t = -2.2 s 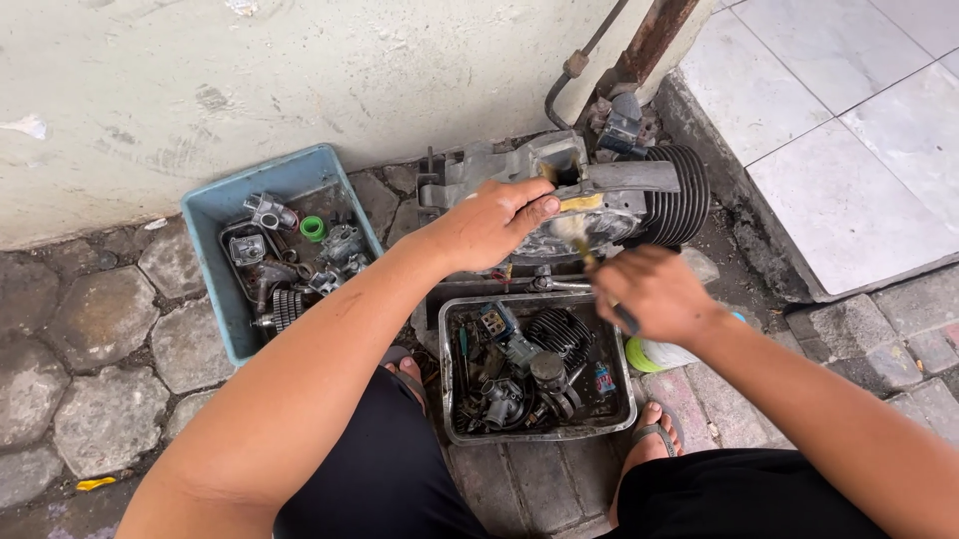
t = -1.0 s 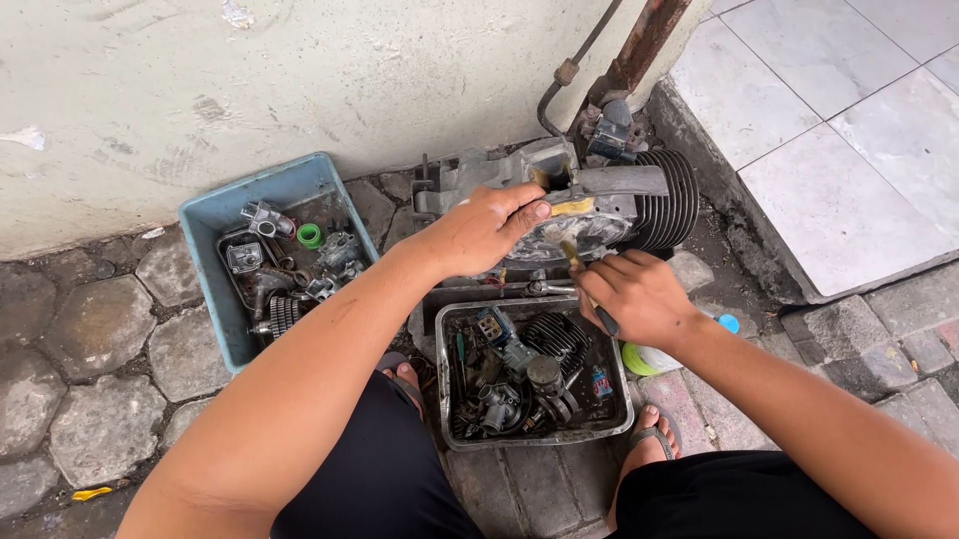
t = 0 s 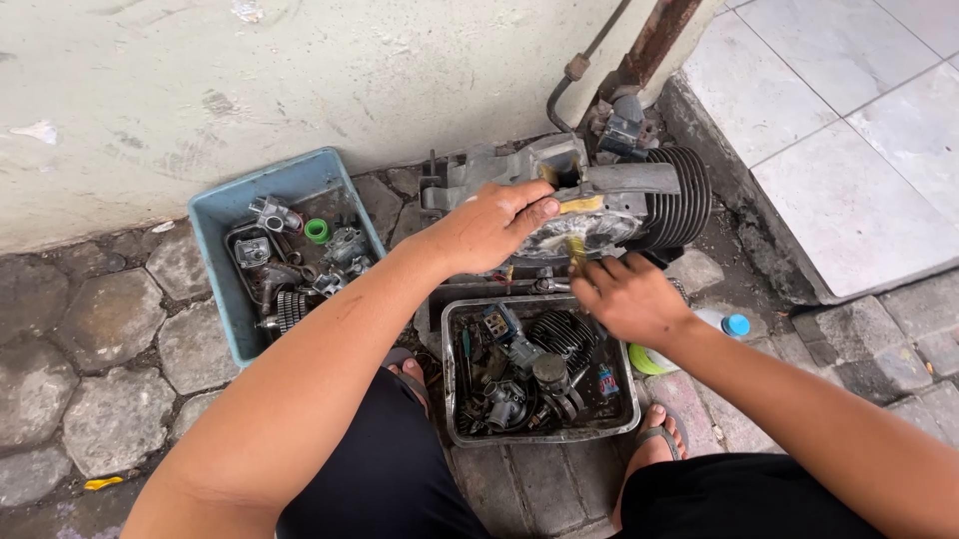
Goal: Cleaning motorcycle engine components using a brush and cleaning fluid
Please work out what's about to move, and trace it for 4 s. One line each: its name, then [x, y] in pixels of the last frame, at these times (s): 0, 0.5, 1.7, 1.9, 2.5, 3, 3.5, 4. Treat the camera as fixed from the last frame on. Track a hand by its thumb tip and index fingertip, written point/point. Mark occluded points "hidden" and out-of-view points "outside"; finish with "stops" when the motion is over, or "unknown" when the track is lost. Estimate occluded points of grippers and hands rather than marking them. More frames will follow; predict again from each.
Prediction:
wooden paintbrush with black-tipped handle: [581, 271] [615, 273] [603, 275] [605, 274] [611, 276] [600, 282] [609, 280] [583, 276]
right hand: [583, 297]/[592, 289] [606, 289]/[627, 291] [599, 295]/[612, 290] [597, 291]/[602, 282] [603, 280]/[610, 271] [595, 302]/[600, 290] [606, 295]/[617, 288] [587, 307]/[585, 289]

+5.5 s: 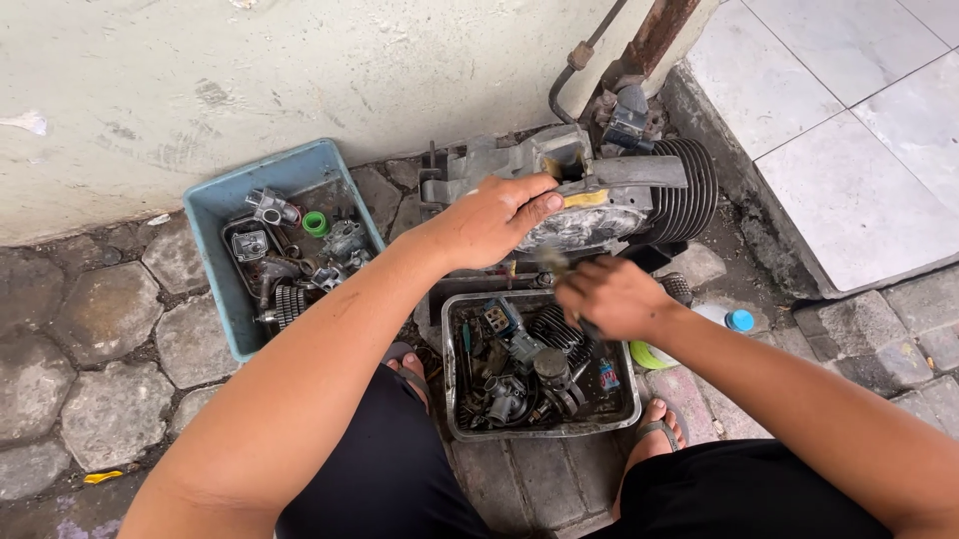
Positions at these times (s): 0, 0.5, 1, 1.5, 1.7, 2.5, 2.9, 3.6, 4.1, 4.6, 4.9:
wooden paintbrush with black-tipped handle: [566, 289] [563, 285] [563, 255] [550, 290] [555, 280] [558, 270] [567, 276] [585, 271] [626, 263] stops
right hand: [562, 315]/[566, 298] [557, 287]/[561, 285] [551, 256]/[557, 255] [551, 296]/[558, 295] [559, 299]/[557, 286] [556, 282]/[560, 278] [566, 288]/[573, 284] [580, 277]/[581, 272] [615, 265]/[618, 261] [619, 273]/[624, 274] [624, 280]/[629, 278]

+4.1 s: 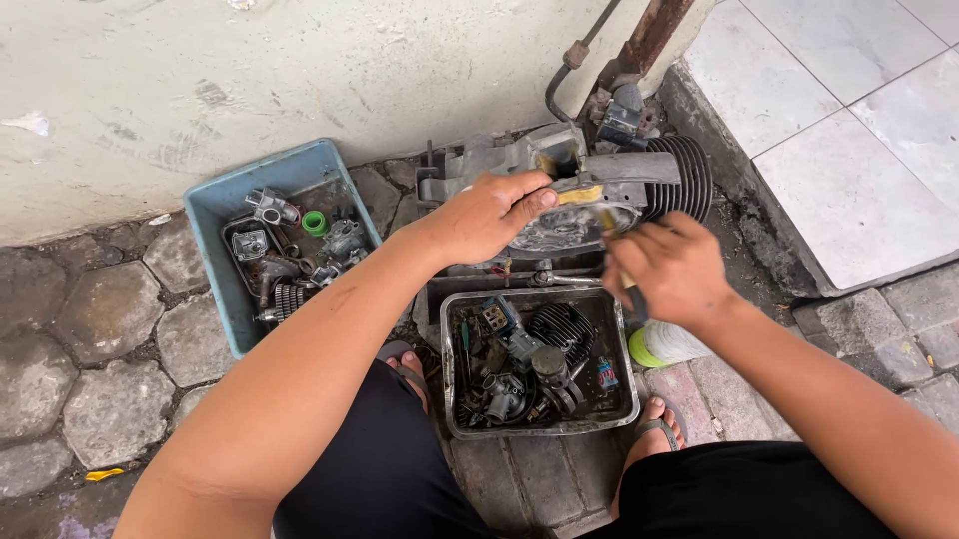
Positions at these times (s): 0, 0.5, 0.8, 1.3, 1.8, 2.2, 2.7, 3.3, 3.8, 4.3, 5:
wooden paintbrush with black-tipped handle: [620, 260] [617, 266] [621, 266] [584, 275] [630, 269] [567, 286] [572, 279] [597, 268] [534, 301] [558, 287] [554, 277]
right hand: [609, 263]/[613, 258] [613, 270]/[619, 271] [618, 277]/[624, 275] [584, 298]/[586, 291] [621, 265]/[632, 266] [566, 295]/[573, 290] [567, 297]/[571, 283] [599, 286]/[609, 284] [539, 317]/[543, 307] [554, 289]/[555, 281] [555, 296]/[559, 287]

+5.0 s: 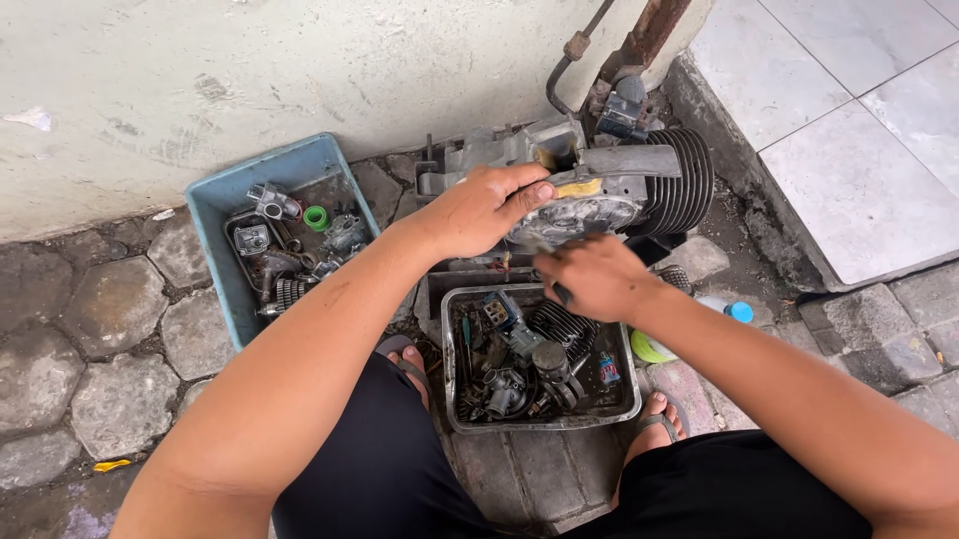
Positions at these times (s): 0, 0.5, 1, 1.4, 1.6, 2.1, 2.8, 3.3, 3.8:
wooden paintbrush with black-tipped handle: [551, 271] [636, 259] [595, 264] [567, 277] [587, 280] [568, 272] [572, 261] [617, 253] [623, 265]
right hand: [552, 290]/[556, 281] [629, 257]/[638, 259] [585, 281]/[594, 268] [569, 283]/[573, 279] [586, 286]/[590, 284] [565, 287]/[572, 277] [571, 275]/[579, 273] [614, 265]/[623, 261] [621, 265]/[622, 260]

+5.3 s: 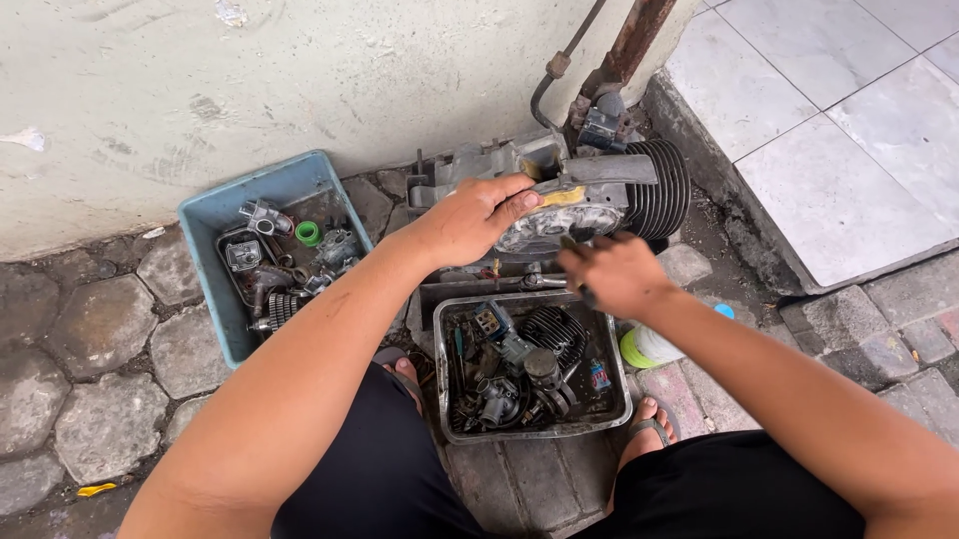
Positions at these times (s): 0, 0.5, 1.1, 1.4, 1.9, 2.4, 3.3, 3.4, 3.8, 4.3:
wooden paintbrush with black-tipped handle: [578, 268] [597, 270] [599, 267] [604, 264] [602, 269] [590, 265] [527, 272] [527, 262] [508, 290] [558, 276]
right hand: [569, 283]/[577, 273] [591, 270]/[591, 267] [593, 266]/[602, 263] [596, 257]/[603, 257] [591, 264]/[598, 261] [584, 282]/[592, 272] [526, 275]/[531, 275] [518, 265]/[526, 267] [505, 292]/[512, 286] [552, 271]/[548, 264]

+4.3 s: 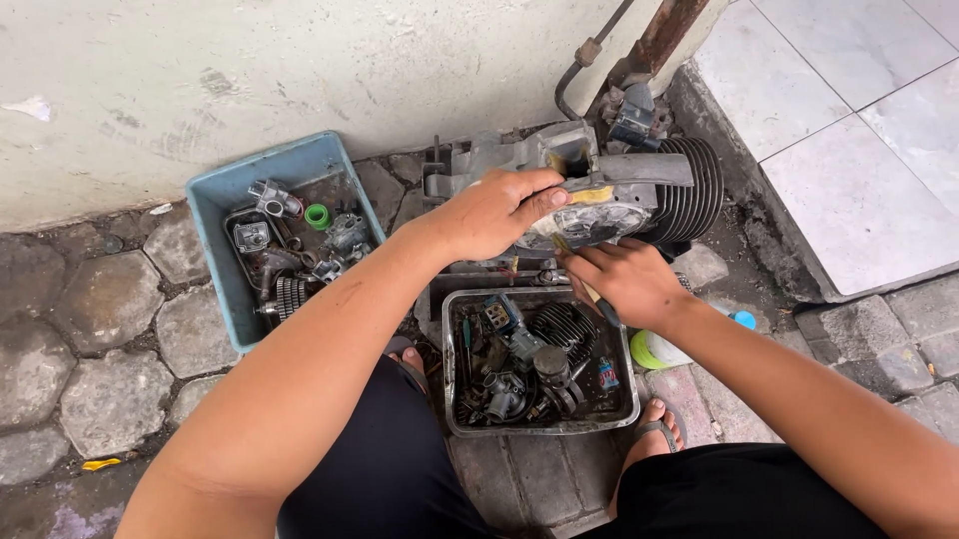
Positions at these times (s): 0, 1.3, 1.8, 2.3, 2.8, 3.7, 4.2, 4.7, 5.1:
wooden paintbrush with black-tipped handle: [580, 277] [566, 342] [576, 303] [488, 148] [379, 150] [396, 98] [391, 97] [427, 91] [414, 91]
blue-capped plastic bottle of green fluid: [679, 343] [679, 343] [715, 340] [723, 294] [749, 150] [792, 341] [798, 268] [628, 294] [863, 240]
left hand: [558, 185]/[565, 201] [536, 346]/[531, 349] [563, 320]/[550, 306] [475, 159]/[504, 196] [385, 156]/[457, 180] [443, 125]/[441, 149] [439, 135]/[433, 145] [473, 135]/[468, 140] [463, 133]/[459, 139]
right hand: [574, 272]/[570, 264] [684, 327]/[699, 280] [697, 337]/[711, 325] unknown

